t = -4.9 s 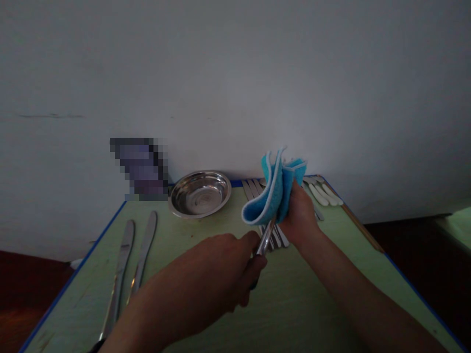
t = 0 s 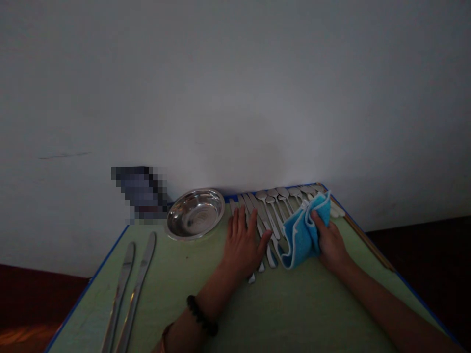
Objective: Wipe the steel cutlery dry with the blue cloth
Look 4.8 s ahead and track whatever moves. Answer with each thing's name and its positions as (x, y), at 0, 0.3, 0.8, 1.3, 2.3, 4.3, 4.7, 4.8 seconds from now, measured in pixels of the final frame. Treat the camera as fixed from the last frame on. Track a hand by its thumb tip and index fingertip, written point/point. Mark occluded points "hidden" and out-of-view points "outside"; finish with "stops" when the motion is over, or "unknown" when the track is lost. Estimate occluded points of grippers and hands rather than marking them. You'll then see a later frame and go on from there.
blue cloth: (304, 231) (304, 232) (304, 231) (303, 231) (304, 230) (228, 227) (246, 244) (249, 245)
steel table knife: (242, 241) (243, 238) (246, 236) (245, 238) (245, 237) (251, 264) stops
steel table knife: (138, 287) (138, 287) (138, 287) (138, 287) (138, 287) hidden (110, 277) (141, 280)
left hand: (268, 233)/(256, 211) (273, 233)/(264, 212) (277, 237)/(267, 212) (278, 237)/(262, 213) (276, 236)/(263, 210) unknown
right hand: (312, 212)/(311, 227) (311, 212)/(311, 227) (311, 212)/(311, 227) (311, 212)/(309, 225) (311, 212)/(310, 225) (237, 197)/(229, 202) (267, 219)/(250, 220) (274, 224)/(258, 224)

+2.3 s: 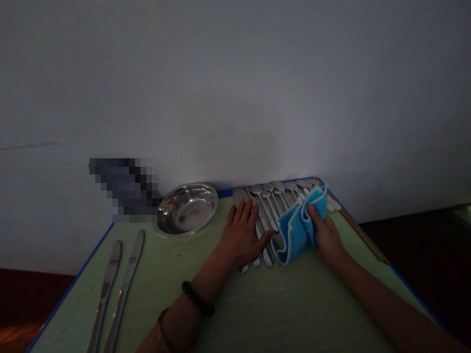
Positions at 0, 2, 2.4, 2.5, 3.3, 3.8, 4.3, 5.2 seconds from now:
blue cloth: (300, 226) (221, 225) (240, 242) (243, 242) (247, 258) (277, 240) (254, 255) (215, 231)
steel table knife: (239, 233) (246, 260) stops
steel table knife: (124, 288) hidden (92, 278) (128, 280) (239, 264) (268, 271) (261, 266) (231, 242)
right hand: (308, 207)/(306, 220) (230, 192)/(221, 198) (262, 216)/(244, 217) (270, 220)/(253, 221) (270, 243)/(256, 247) (293, 229)/(286, 229) (269, 242)/(263, 240) (224, 213)/(221, 214)

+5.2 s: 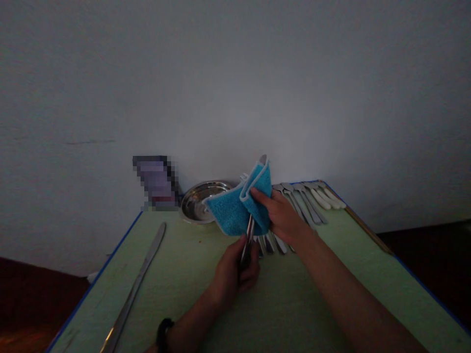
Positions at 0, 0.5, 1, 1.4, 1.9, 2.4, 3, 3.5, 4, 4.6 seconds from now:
blue cloth: (243, 204) (236, 207) (229, 209) (255, 192) (257, 201) (260, 191) (272, 200) (248, 207) (251, 200) (255, 193)
steel table knife: (252, 221) (256, 233) (247, 228) (262, 219) (264, 228) (264, 223) (266, 229) (258, 217) (275, 223) (260, 220)
left hand: (247, 232)/(254, 257) (251, 239)/(251, 269) (246, 232)/(249, 262) (253, 241)/(268, 264) (263, 255)/(266, 270) (259, 248)/(265, 258) (259, 258)/(261, 269) (252, 243)/(253, 266) (253, 256)/(252, 282) (248, 241)/(248, 274)

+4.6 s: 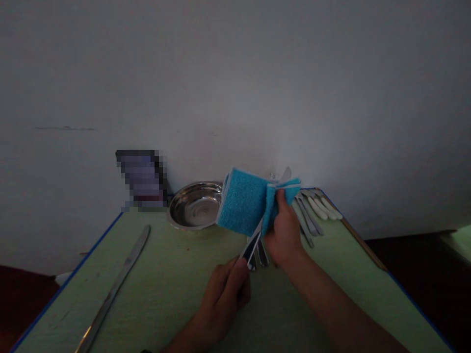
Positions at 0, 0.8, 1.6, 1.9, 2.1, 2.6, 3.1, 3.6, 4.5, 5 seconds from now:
blue cloth: (254, 202) (248, 214) (250, 218) (269, 226) (286, 233) (311, 266) (317, 269) (309, 264) (322, 263) (293, 271)
steel table knife: (258, 233) (258, 233) (260, 220) (260, 202) (261, 188) (254, 224) (255, 234) (247, 228) (254, 232) (251, 241)
left hand: (244, 259)/(243, 297) (249, 258)/(245, 292) (248, 256)/(244, 274) (205, 196)/(220, 201) (217, 159)/(226, 170) (207, 215)/(207, 223) (220, 237)/(219, 254) (211, 229)/(212, 242) (202, 241)/(206, 249) (242, 248)/(245, 254)
right hand: (281, 187)/(269, 191) (273, 194)/(261, 199) (270, 192)/(260, 204) unknown

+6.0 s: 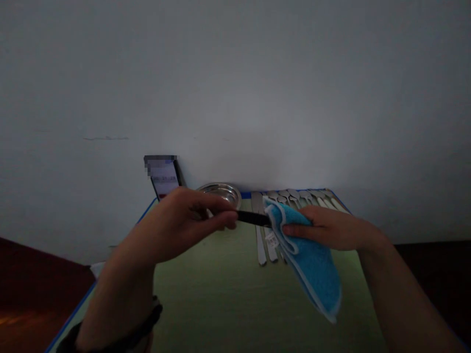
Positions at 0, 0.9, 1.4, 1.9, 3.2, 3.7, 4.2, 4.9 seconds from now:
blue cloth: (305, 251) (284, 185) (276, 184) (337, 181) (311, 203) (363, 193) (314, 205) (336, 202)
steel table knife: (263, 221) (291, 199) (288, 200) (298, 211) hidden (309, 215) (299, 211) (305, 212)
left hand: (238, 221)/(237, 224) (288, 216)/(279, 241) (287, 213)/(272, 246) (281, 238)/(277, 261) unknown
right hand: (282, 232)/(299, 244) (304, 177)/(294, 183) (297, 180)/(287, 181) (335, 166)/(333, 170) (315, 181)/(310, 190) (353, 169)/(347, 172) (326, 181)/(311, 187) (341, 173)/(326, 178)

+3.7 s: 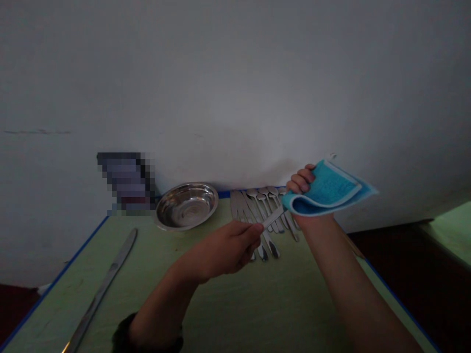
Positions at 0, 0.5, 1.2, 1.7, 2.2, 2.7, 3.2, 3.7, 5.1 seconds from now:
blue cloth: (328, 189) (285, 203) (304, 199) (262, 195) (256, 194) (256, 183) (285, 187) (322, 176) (250, 183)
steel table knife: (278, 214) (270, 210) (275, 211) (266, 205) (261, 203) (251, 201) (267, 216) (287, 204) (265, 194)
left hand: (267, 225)/(257, 253) (263, 223)/(259, 248) (266, 223)/(256, 249) (261, 217)/(253, 240) (257, 214)/(248, 236) (241, 208)/(230, 233) (266, 230)/(263, 246) (264, 248)/(267, 232) (251, 205)/(242, 215)
right hand: (321, 166)/(314, 170) (296, 179)/(280, 186) (309, 170)/(295, 176) (290, 176)/(269, 178) (282, 171)/(264, 175) (289, 176)/(269, 166) (274, 179)/(279, 188) (308, 171)/(313, 175) (268, 183)/(258, 183)

